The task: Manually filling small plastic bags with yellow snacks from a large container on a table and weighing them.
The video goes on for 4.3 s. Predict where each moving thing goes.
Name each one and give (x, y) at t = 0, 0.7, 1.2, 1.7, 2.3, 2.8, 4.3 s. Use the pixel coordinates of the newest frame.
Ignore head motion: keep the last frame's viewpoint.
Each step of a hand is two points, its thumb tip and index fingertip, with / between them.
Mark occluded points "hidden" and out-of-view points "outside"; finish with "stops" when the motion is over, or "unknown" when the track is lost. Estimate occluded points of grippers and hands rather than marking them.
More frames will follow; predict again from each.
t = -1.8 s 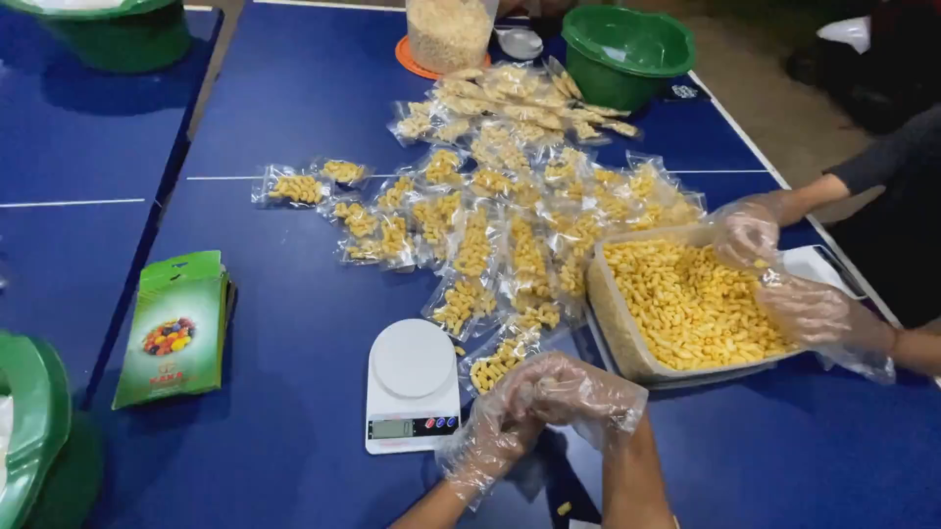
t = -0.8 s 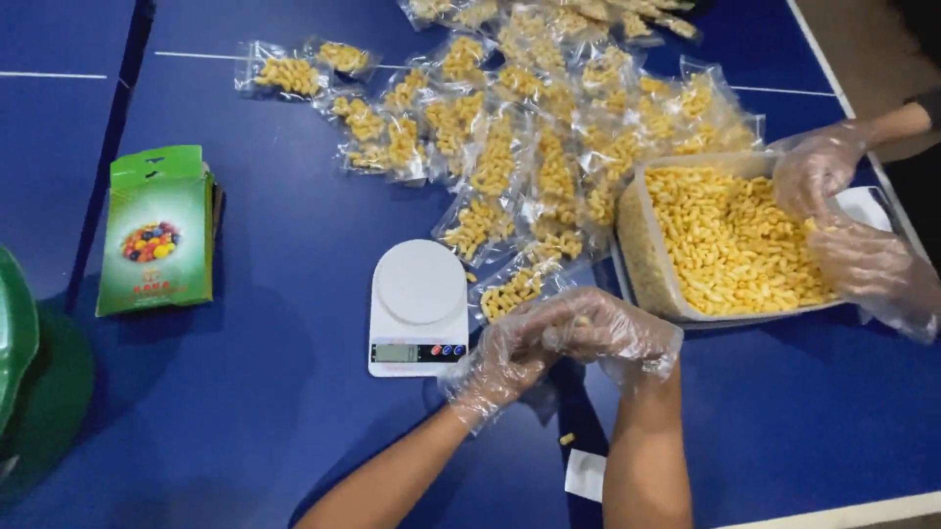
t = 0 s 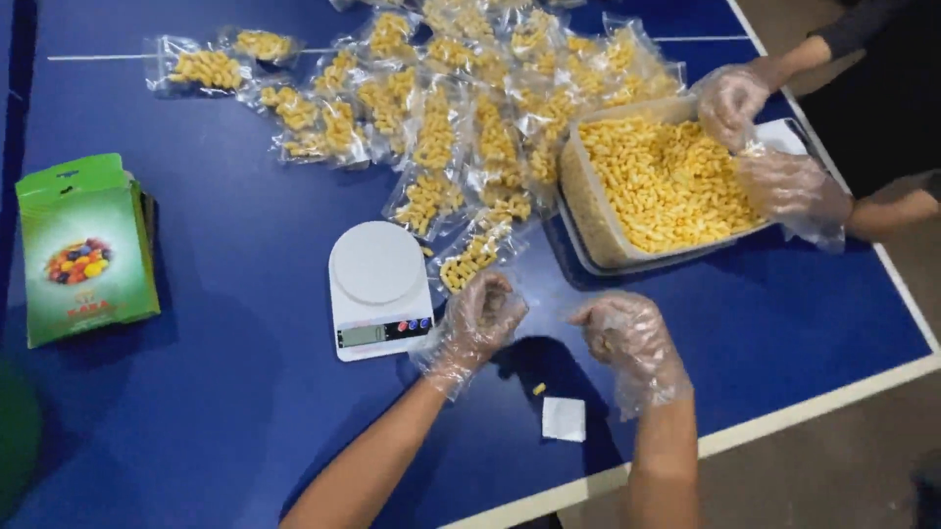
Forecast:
small clear plastic bag: (500, 301) (505, 304) (505, 317) (510, 351) (514, 363) stops
left hand: (524, 308)/(509, 292) (529, 313)/(516, 296) (531, 323)/(518, 308) (535, 356)/(522, 343) (546, 367)/(521, 346) (535, 363)/(522, 349) (541, 369)/(523, 353)
right hand: (588, 316)/(578, 315) (633, 384)/(616, 391) (624, 385)/(606, 390) (602, 370)/(605, 363) (525, 346)/(528, 339) (534, 396)/(531, 395) (618, 305)/(590, 312)

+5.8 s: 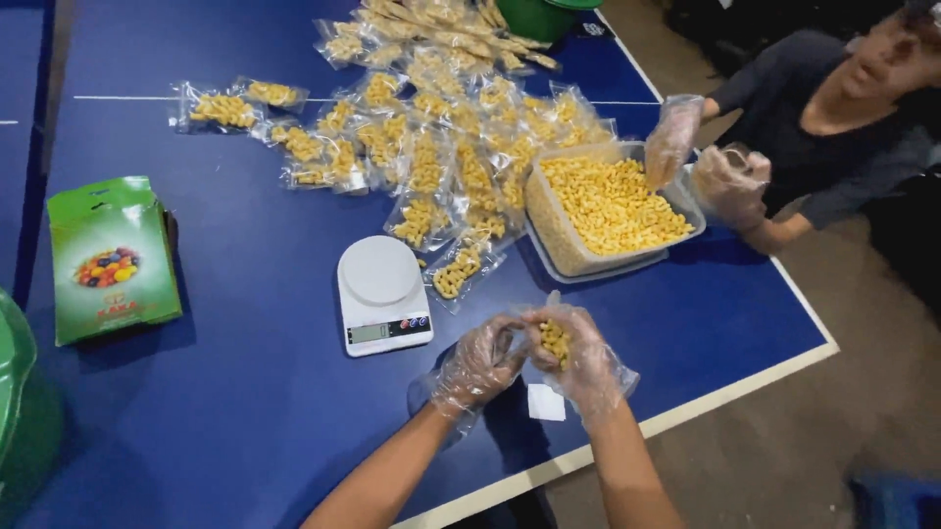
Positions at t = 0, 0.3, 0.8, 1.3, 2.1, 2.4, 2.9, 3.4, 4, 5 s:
right hand: (542, 311)/(524, 319) (538, 317)/(517, 320) (537, 321)/(548, 338) (537, 318)/(530, 332) (509, 332)/(514, 345) (517, 354)/(523, 363) (515, 351)/(494, 337) (500, 346)/(497, 325) (529, 348)/(545, 354) (529, 313)/(515, 303)

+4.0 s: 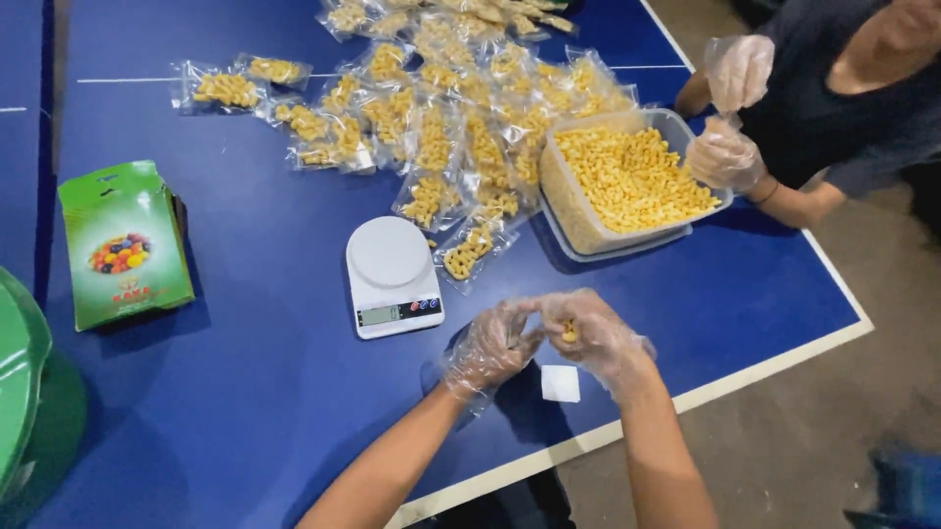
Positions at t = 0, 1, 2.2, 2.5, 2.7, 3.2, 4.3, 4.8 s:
small clear plastic bag: (522, 326) (529, 317) (515, 321) (520, 324) (518, 321) (524, 320) (494, 289) (500, 300)
handful of yellow snacks: (569, 331) (555, 316) (549, 328) (562, 311) (566, 318) (565, 321) hidden hidden
left hand: (541, 333)/(542, 309) (543, 331)/(537, 310) (543, 327)/(534, 307) (547, 332)/(540, 310) (546, 323)/(531, 311) (542, 333)/(531, 309) (518, 305)/(507, 242) (517, 302)/(510, 278)
right hand: (541, 332)/(558, 339) (542, 297)/(528, 286) (526, 318)/(507, 294) (544, 291)/(528, 282) (552, 297)/(531, 298) (554, 298)/(545, 294) (512, 292)/(511, 275) (521, 290)/(530, 284)

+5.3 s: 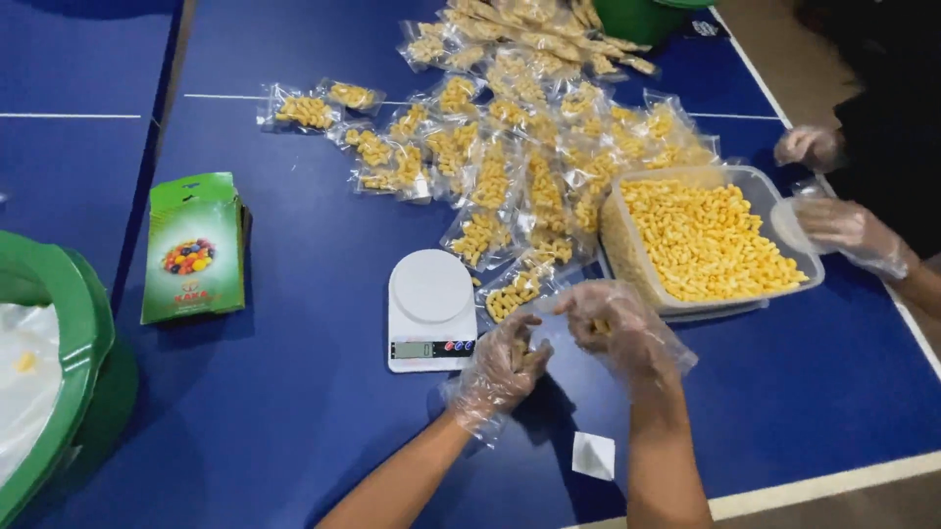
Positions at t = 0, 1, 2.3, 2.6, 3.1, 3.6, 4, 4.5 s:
handful of yellow snacks: (598, 326) hidden hidden hidden hidden (541, 312) hidden hidden
left hand: (546, 347)/(537, 322) (541, 328)/(530, 314) (542, 346)/(531, 321) (540, 338)/(527, 334) (543, 347)/(523, 343) (539, 339)/(532, 319) (550, 352)/(536, 336) (547, 351)/(528, 342)
right hand: (581, 312)/(557, 307) (529, 338)/(516, 346) (532, 342)/(508, 342) (525, 339)/(494, 330) (507, 332)/(487, 334) (522, 292)/(523, 303) (504, 301)/(514, 311) (495, 306)/(501, 315)

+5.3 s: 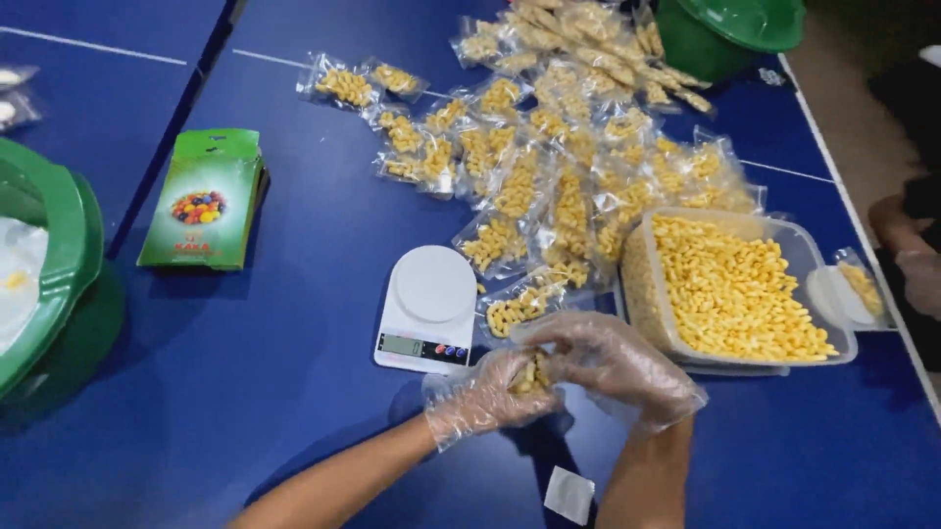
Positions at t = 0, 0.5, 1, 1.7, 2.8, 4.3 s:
left hand: (558, 402)/(549, 378) (550, 401)/(566, 334) (551, 403)/(550, 391) (563, 399)/(563, 381) unknown
right hand: (541, 369)/(519, 345) (548, 354)/(535, 357) (565, 375)/(557, 387) (587, 346)/(595, 347) unknown

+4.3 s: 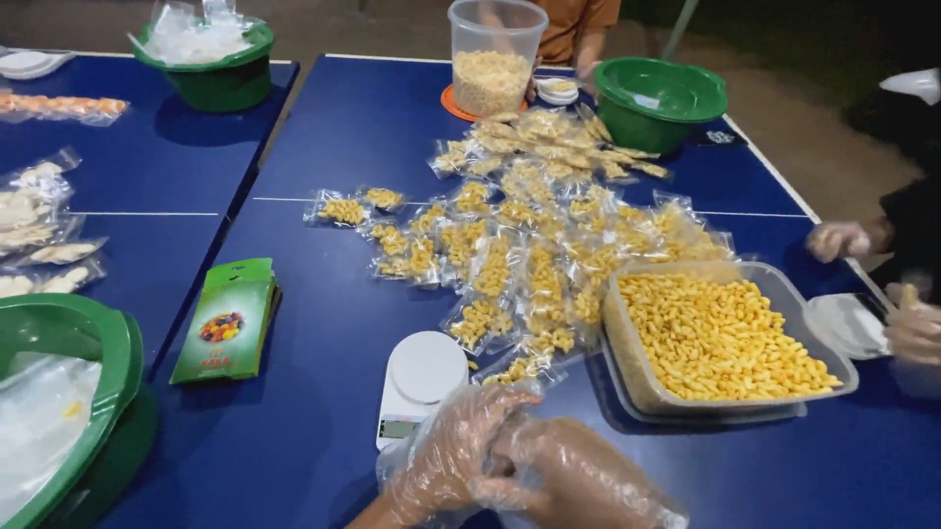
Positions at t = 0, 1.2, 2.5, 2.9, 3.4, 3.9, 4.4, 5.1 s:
small clear plastic bag: (500, 448) (434, 363) (419, 367) (419, 367) (419, 367) (419, 367) (423, 369) (505, 338)
left hand: outside/(532, 440) (487, 393)/(470, 318) outside outside outside outside outside (479, 476)/(381, 411)
right hand: outside (678, 412)/(672, 407) (517, 363)/(504, 356) (493, 358)/(493, 359) (497, 343)/(499, 340) (483, 345)/(489, 354) (462, 380)/(469, 391) (565, 340)/(570, 345)

